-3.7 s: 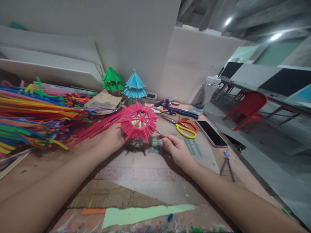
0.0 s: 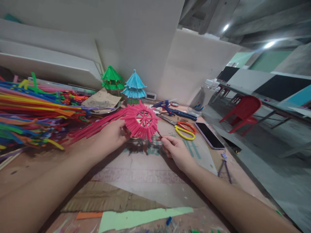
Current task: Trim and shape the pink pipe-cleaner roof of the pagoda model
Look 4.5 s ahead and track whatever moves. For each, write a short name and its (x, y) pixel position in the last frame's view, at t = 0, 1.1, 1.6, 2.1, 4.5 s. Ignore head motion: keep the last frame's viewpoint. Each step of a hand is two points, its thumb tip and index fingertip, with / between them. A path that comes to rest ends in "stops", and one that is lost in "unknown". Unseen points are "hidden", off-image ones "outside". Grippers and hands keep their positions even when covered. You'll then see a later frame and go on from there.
small metal snips: (160, 136) (160, 137) (161, 135) (161, 135) (164, 122)
right hand: (158, 138)/(155, 143) (157, 140)/(154, 141) (158, 138)/(155, 139) (159, 137)/(156, 140) (163, 122)/(159, 126)

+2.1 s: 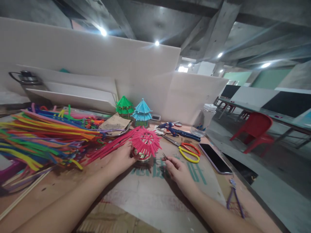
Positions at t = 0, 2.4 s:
small metal snips: (165, 158) (167, 145)
left hand: (138, 154)/(141, 146) (146, 145)/(149, 137)
right hand: (163, 160)/(161, 162) (166, 146)/(163, 148)

